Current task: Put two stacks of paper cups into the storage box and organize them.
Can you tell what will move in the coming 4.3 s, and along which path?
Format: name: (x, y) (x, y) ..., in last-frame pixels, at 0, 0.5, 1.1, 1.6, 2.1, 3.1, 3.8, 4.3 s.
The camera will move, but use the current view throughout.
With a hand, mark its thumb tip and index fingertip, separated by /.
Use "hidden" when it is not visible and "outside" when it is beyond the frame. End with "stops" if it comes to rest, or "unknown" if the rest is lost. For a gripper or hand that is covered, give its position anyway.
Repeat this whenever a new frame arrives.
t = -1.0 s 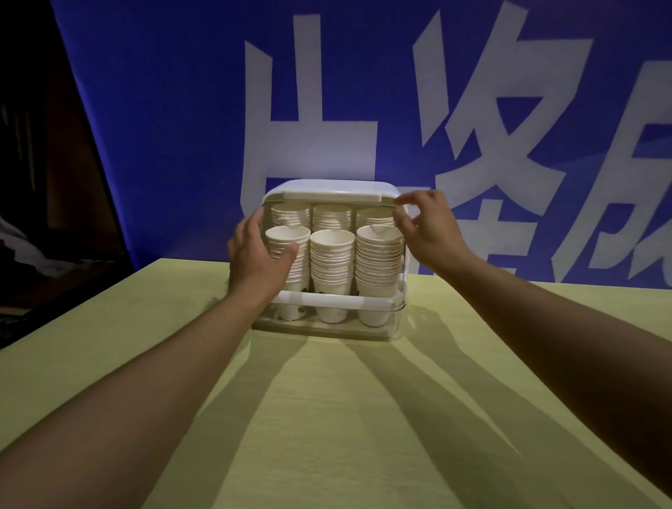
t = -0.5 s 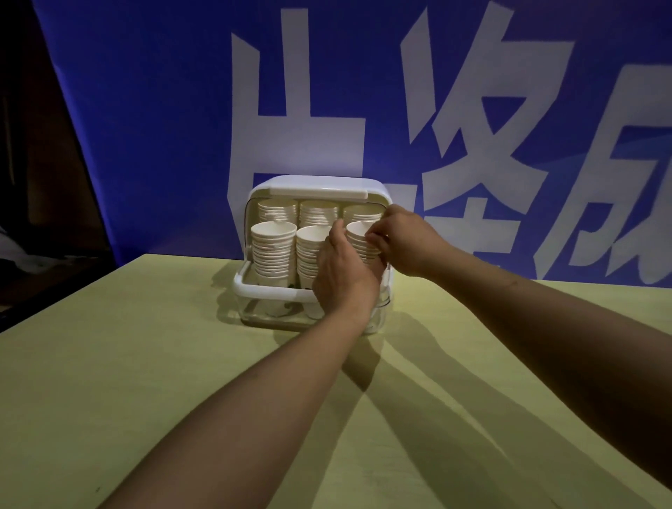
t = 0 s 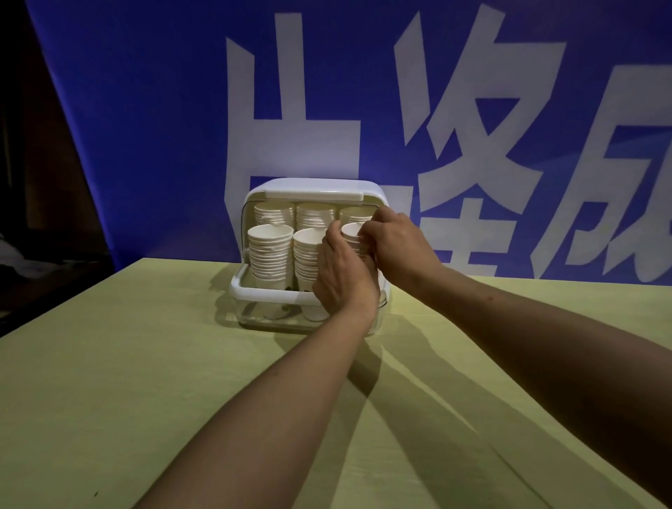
white paper cup: (357, 233) (356, 232) (360, 231) (358, 201) (307, 229) (315, 235) stops
clear box lid with white handle: (314, 194) (314, 194) (314, 194) (314, 194) (314, 194) (314, 194) (313, 225) (312, 224)
left hand: (362, 252)/(331, 217) (368, 250)/(333, 220) (372, 246)/(338, 217) (380, 248)/(335, 224) (292, 249)/(249, 227) (259, 204)/(237, 189) (254, 258)/(242, 230) (270, 268)/(250, 233)
right hand: (363, 238)/(357, 230) (365, 238)/(359, 229) (368, 236)/(363, 227) (365, 186)/(362, 167) (313, 221)/(307, 221) (368, 220)/(389, 195) (364, 278)/(373, 235) (346, 253)/(345, 236)

